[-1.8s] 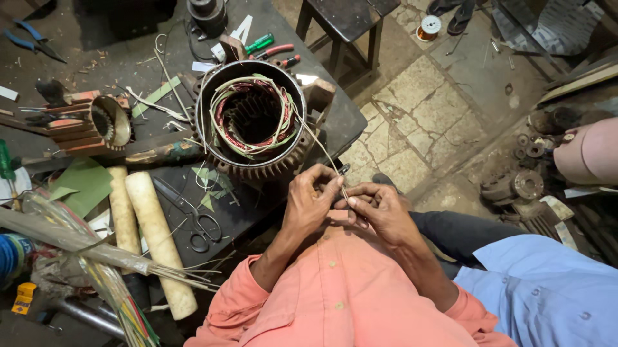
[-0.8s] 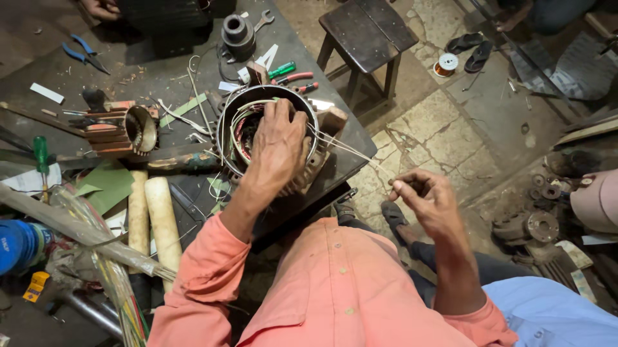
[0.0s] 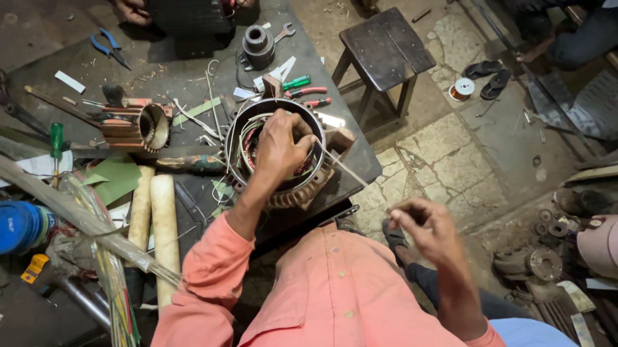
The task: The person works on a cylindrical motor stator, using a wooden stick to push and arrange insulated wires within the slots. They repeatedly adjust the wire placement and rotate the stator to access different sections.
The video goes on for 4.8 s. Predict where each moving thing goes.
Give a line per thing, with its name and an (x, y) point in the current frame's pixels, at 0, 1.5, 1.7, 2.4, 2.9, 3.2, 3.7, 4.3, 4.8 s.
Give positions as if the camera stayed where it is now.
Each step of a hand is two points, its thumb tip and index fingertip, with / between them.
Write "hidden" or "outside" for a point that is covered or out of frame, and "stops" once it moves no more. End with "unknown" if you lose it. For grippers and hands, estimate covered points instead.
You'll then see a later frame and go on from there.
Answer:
cream insulated lead wires: (346, 168) (333, 199) (335, 200) (335, 197) (330, 187) (326, 188) (324, 184) stops
left hand: (315, 138)/(304, 135) (322, 146)/(312, 141) (322, 148)/(312, 148) (318, 147)/(312, 146) (304, 147)/(307, 134) (308, 150)/(316, 132) (317, 149)/(315, 127) (316, 155)/(317, 131) (314, 156)/(313, 132)
right hand: (394, 214)/(391, 213) (352, 235)/(351, 236) (352, 233)/(352, 235) (351, 238)/(351, 238) (346, 236)/(344, 240) (344, 237)/(343, 242) (339, 223)/(339, 226) (325, 194)/(322, 197) (325, 197)/(319, 195)

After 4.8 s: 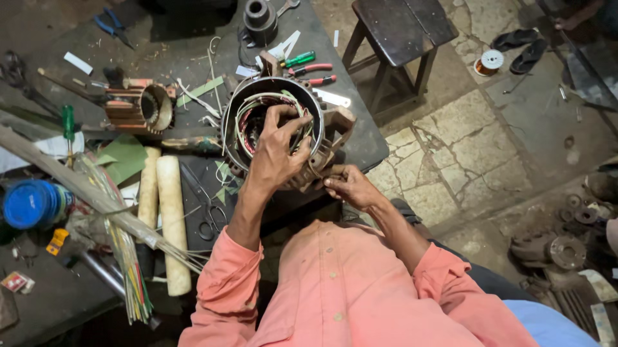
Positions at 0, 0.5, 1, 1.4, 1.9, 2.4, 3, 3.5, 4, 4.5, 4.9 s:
cream insulated lead wires: (314, 169) (309, 177) (305, 176) (286, 165) (286, 165) (286, 165) hidden hidden hidden hidden hidden
left hand: (308, 140)/(308, 114) (305, 143)/(306, 117) (285, 166)/(272, 139) (289, 220)/(283, 206) (289, 233)/(285, 223) (279, 234)/(276, 224) (273, 230)/(269, 219) (262, 219)/(258, 210) (261, 222)/(257, 215) (287, 226)/(271, 198) (275, 224)/(264, 207)
right hand: (324, 182)/(318, 180) (323, 181)/(320, 183) (329, 188)/(324, 185) (335, 176)/(331, 172) (329, 153)/(328, 144) (303, 132)/(301, 127) (321, 122)/(317, 123) (308, 125)/(305, 121) (303, 126)/(302, 122) (315, 116)/(316, 119) (320, 118)/(328, 115)

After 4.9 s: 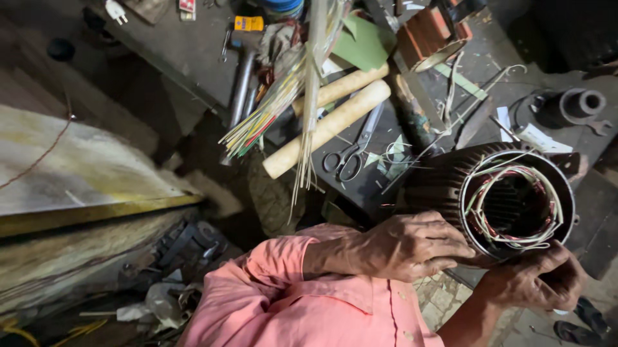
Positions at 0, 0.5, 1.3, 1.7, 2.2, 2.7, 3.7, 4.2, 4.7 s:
long thin cream sleeve stick: (464, 116) (464, 116) (474, 115) (513, 72) outside (609, 342) (547, 309) (531, 294) (512, 282)
cream insulated lead wires: hidden hidden hidden hidden hidden hidden (519, 277) (508, 267) (514, 264)
left hand: (451, 270)/(469, 255) (370, 185)/(370, 181) (455, 140)/(446, 136) (459, 112)/(453, 114) (337, 42)/(328, 37) (478, 309)/(472, 298) (524, 255)/(558, 255) (526, 249)/(545, 247) (527, 240)/(547, 245)
right hand: (560, 254)/(560, 257) (561, 256)/(555, 256) (541, 263)/(539, 258) (534, 252)/(532, 247) (547, 254)/(543, 249) outside (522, 316)/(565, 295) (514, 294)/(546, 275) (501, 279)/(528, 264)

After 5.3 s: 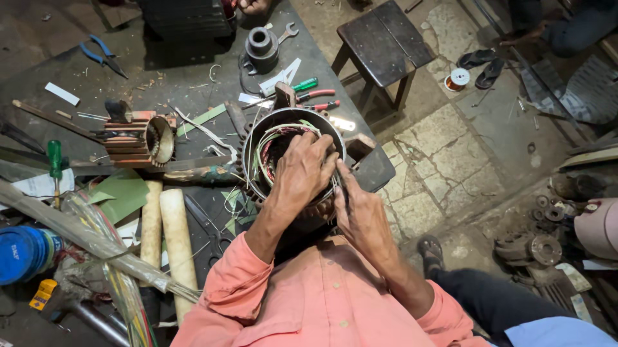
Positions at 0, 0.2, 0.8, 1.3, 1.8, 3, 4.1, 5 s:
long thin cream sleeve stick: (343, 188) (343, 197) (340, 196) (342, 204) (351, 229) (349, 236) (308, 227) (201, 264)
cream insulated lead wires: (335, 181) (337, 184) (338, 188) (336, 193) (335, 199) (337, 210) hidden (225, 311)
left hand: (333, 154)/(328, 139) (333, 154)/(328, 142) (332, 150)/(326, 141) (329, 151)/(325, 138) (329, 152)/(323, 143) (327, 157)/(322, 143) (344, 255)/(349, 231) (186, 318)/(178, 322)
right hand: (339, 190)/(341, 159) (344, 198)/(353, 183) (342, 199)/(340, 197) (341, 205)/(333, 205) (349, 217)/(336, 215) (358, 249)/(351, 254) (365, 238)/(360, 229) (273, 277)/(262, 275)

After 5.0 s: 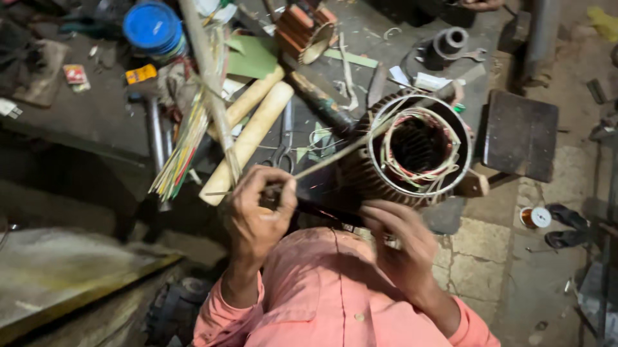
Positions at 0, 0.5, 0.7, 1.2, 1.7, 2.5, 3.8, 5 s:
metal scissors: (285, 145) (285, 145) (299, 138) (303, 162) (327, 190) (341, 190) (337, 195) (319, 153)
long thin cream sleeve stick: (333, 157) (324, 142) (324, 137) (314, 133) (353, 129) (386, 135) (401, 127) (401, 127)
short thin cream sleeve piece: hidden hidden hidden hidden hidden hidden (307, 157) (401, 266)
left hand: (293, 181)/(285, 179) (268, 175)/(261, 172) (264, 173)/(257, 169) (256, 166)/(250, 164) (295, 151)/(290, 150) (325, 160)/(317, 154) (323, 163)/(319, 159) (410, 226)/(411, 228)
right hand: (371, 214)/(371, 205) (265, 185)/(259, 175) (271, 172)/(265, 161) (296, 169)/(301, 152) (321, 222)/(317, 203) (324, 224)/(336, 183) (323, 231)/(353, 197) (402, 288)/(397, 276)

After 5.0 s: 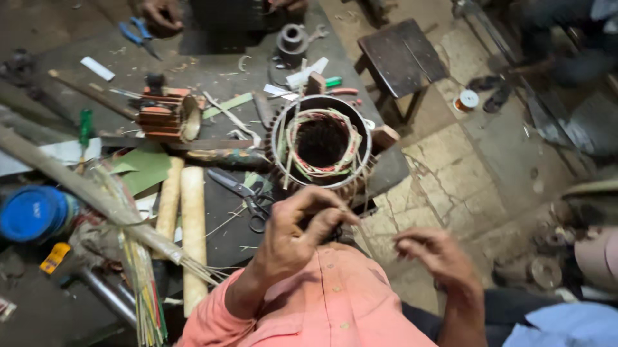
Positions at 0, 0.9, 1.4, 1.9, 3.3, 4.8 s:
short thin cream sleeve piece: (372, 234) (376, 200) (425, 211) (451, 217) (607, 260) (557, 257)
cream insulated lead wires: hidden (372, 159) (391, 150) (388, 148) (410, 146) (421, 143)
left hand: (340, 211)/(344, 209) (362, 200)/(382, 180) (388, 195)/(397, 181) (411, 196)/(418, 191) (439, 190)/(454, 185) (435, 179)/(454, 176)
right hand: (394, 244)/(385, 236) (360, 207)/(361, 196) (408, 215)/(403, 211) (447, 223)/(440, 219) outside/(571, 230) (538, 248)/(540, 244)

